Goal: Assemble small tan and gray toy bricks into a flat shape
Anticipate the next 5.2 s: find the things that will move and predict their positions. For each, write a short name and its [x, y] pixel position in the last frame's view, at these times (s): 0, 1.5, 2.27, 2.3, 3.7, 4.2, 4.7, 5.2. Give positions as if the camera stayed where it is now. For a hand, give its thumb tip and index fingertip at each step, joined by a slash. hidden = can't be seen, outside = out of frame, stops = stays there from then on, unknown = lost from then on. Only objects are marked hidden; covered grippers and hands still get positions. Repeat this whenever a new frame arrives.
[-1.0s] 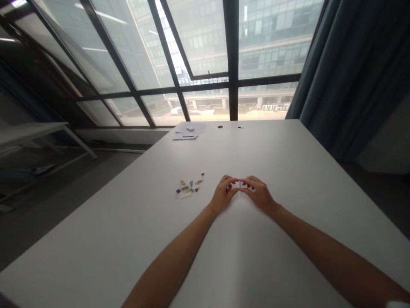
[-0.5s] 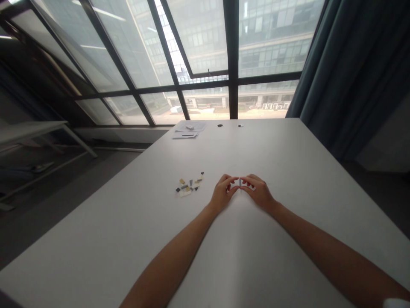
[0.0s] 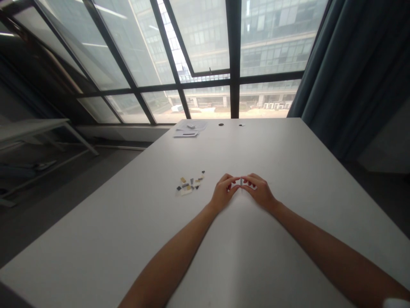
small gray toy brick: [242, 182] [263, 157] [261, 181] stops
right hand: [241, 185]/[239, 180] [261, 161]/[262, 156] [261, 184]/[260, 178] stops

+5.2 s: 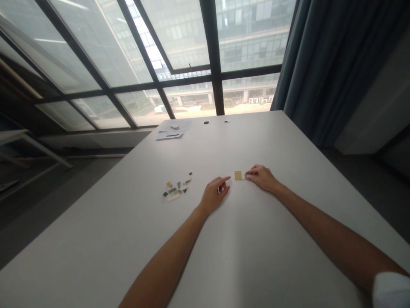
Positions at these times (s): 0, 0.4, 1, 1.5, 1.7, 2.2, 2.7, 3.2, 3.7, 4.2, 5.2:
left hand: [227, 187]/[231, 178] [227, 187]/[231, 178] [229, 190]/[225, 197] [230, 190]/[226, 197] [230, 190]/[226, 197] [230, 191]/[227, 197] [231, 191]/[229, 197] [232, 191]/[229, 197] [226, 186]/[224, 191] [179, 183]/[178, 180] [180, 191]/[179, 186]
right hand: [248, 178]/[245, 174] [248, 176]/[246, 172] [260, 157]/[257, 165] [261, 157]/[258, 165] [261, 158]/[258, 166] [261, 159]/[258, 166] [262, 160]/[259, 166] stops

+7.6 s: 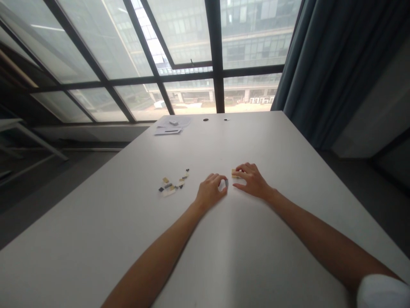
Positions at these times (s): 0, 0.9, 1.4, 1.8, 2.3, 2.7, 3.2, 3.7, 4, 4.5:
gray toy brick: [227, 183] [230, 185] [230, 186] [230, 186] [230, 185] [230, 185] [230, 185] [231, 185] [231, 185] [243, 167]
right hand: [234, 184]/[232, 176] [231, 190]/[230, 183] [231, 190]/[231, 185] [232, 189]/[230, 183] [232, 189]/[230, 183] [233, 188]/[231, 182] [232, 189]/[230, 183] [232, 189]/[231, 183] [233, 188]/[231, 183] [244, 169]/[244, 164]

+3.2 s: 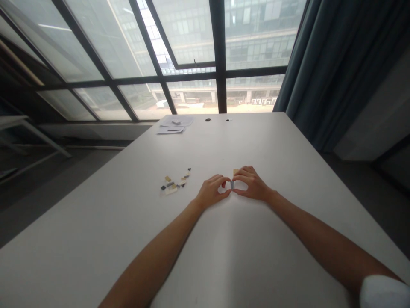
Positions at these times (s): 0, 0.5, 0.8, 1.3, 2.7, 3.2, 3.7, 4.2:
gray toy brick: [232, 185] [233, 185] [233, 184] [245, 167] [247, 175] stops
right hand: [234, 189]/[232, 183] [234, 188]/[233, 183] [234, 187]/[233, 183] [246, 169]/[246, 164] [249, 178]/[248, 173] stops

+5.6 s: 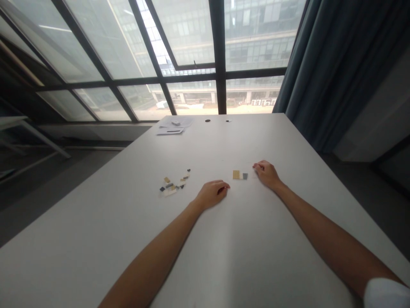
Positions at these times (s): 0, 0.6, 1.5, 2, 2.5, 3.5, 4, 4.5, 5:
left hand: [225, 189]/[230, 190] [225, 189]/[230, 190] [225, 189]/[230, 190] [225, 189]/[230, 190] [214, 180]/[216, 181] [194, 181]/[194, 181] [202, 180]/[195, 181] [201, 180]/[198, 181] [207, 180]/[205, 176]

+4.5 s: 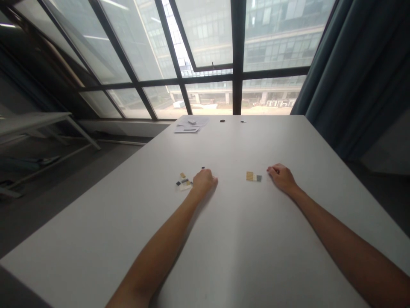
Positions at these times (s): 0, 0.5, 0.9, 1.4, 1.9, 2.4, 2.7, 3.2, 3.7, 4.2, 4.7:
cream toy brick: hidden hidden [238, 181] [244, 185] stops
left hand: [214, 178]/[211, 179] [220, 178]/[218, 174] [236, 185]/[238, 179] [243, 189]/[244, 182] [242, 190]/[244, 181] stops
right hand: [270, 168]/[268, 173] [270, 168]/[268, 172] [257, 177]/[254, 173] [245, 188]/[244, 181] [246, 189]/[245, 182] stops

